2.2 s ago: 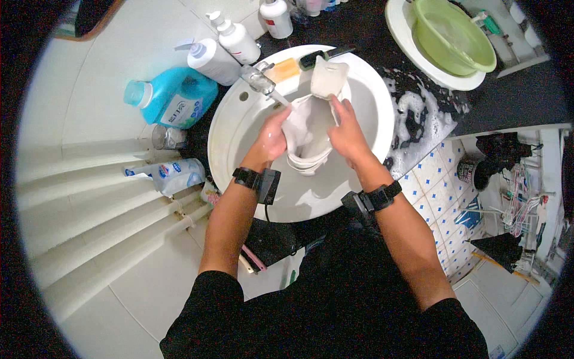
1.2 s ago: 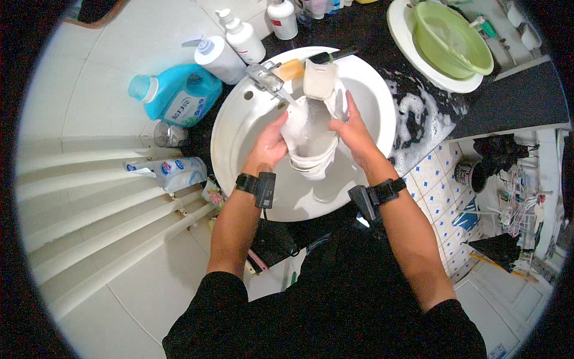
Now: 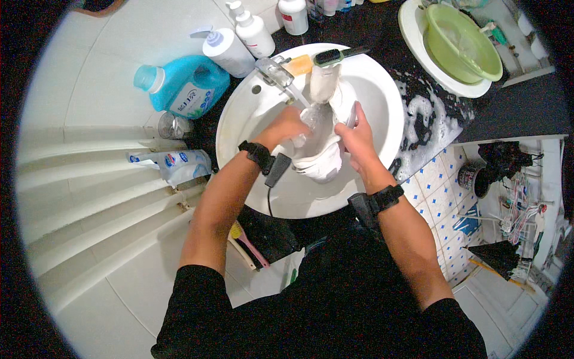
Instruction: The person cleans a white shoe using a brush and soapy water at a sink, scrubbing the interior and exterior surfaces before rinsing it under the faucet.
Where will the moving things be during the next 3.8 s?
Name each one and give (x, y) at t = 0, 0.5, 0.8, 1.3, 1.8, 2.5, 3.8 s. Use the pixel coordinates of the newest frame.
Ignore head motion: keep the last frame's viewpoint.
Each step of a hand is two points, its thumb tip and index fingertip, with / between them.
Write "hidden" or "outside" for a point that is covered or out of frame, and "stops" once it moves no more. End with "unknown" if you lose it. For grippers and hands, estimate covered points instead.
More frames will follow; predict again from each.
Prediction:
white sneaker: (323, 127) (324, 126) (328, 128) (325, 125) (314, 135) (326, 116) (395, 36)
left hand: (311, 132)/(308, 123) (314, 130)/(309, 126) (318, 136)/(319, 136) (312, 135)/(319, 135) (298, 144)/(302, 144) (308, 136)/(302, 135) (330, 61)/(321, 16)
right hand: (339, 128)/(357, 106) (340, 126)/(354, 101) (347, 125)/(358, 98) (345, 121)/(348, 102) (327, 125)/(325, 120) (345, 125)/(344, 118) (426, 40)/(407, 27)

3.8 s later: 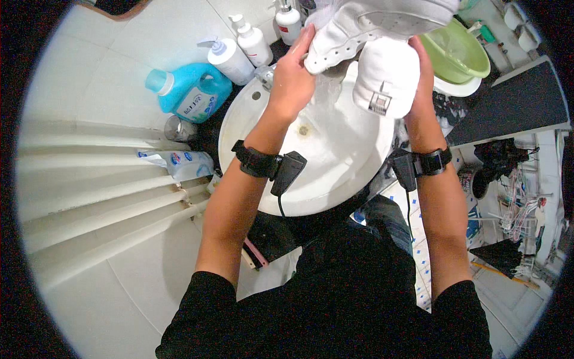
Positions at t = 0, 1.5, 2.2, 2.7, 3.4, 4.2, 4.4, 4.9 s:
white sneaker: (377, 40) (330, 114) (339, 105) (314, 113) (327, 103) (345, 95) (379, 84) (461, 32)
left hand: (320, 67)/(311, 26) (284, 118)/(298, 117) (294, 107)/(293, 95) (281, 113)/(268, 96) (265, 103)/(287, 97) (298, 105)/(315, 103) (326, 93)/(343, 94) outside/(355, 3)
right hand: (405, 41)/(388, 32) (360, 75)/(358, 74) (383, 91)/(383, 85) (356, 105)/(348, 107) (365, 80)/(364, 76) (375, 66)/(379, 60) (392, 77)/(394, 49) unknown

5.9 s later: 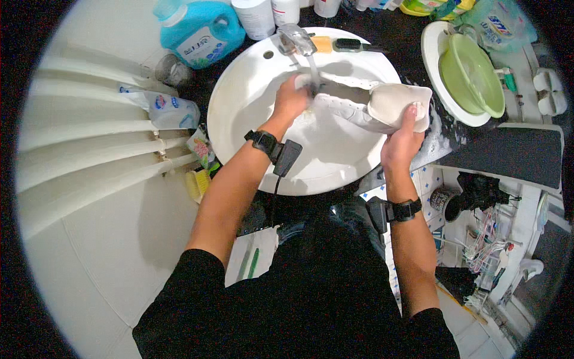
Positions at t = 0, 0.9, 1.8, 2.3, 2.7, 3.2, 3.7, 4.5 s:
white sneaker: (361, 103) (355, 92) (343, 101) (336, 102) (333, 103) (337, 100) (341, 101) (353, 100)
left hand: (306, 88)/(301, 73) (304, 119)/(314, 117) (307, 89)/(310, 84) (314, 84)/(303, 84) (312, 74)/(296, 83) (310, 77)/(305, 87) (318, 75)/(316, 82) (305, 73)/(301, 85)
right hand: (414, 106)/(414, 99) (395, 62)/(386, 63) (400, 78)/(391, 83) (393, 85)/(384, 87) (388, 87)/(380, 87) (391, 87)/(385, 84) (394, 81)/(389, 78) (415, 101)/(406, 96)

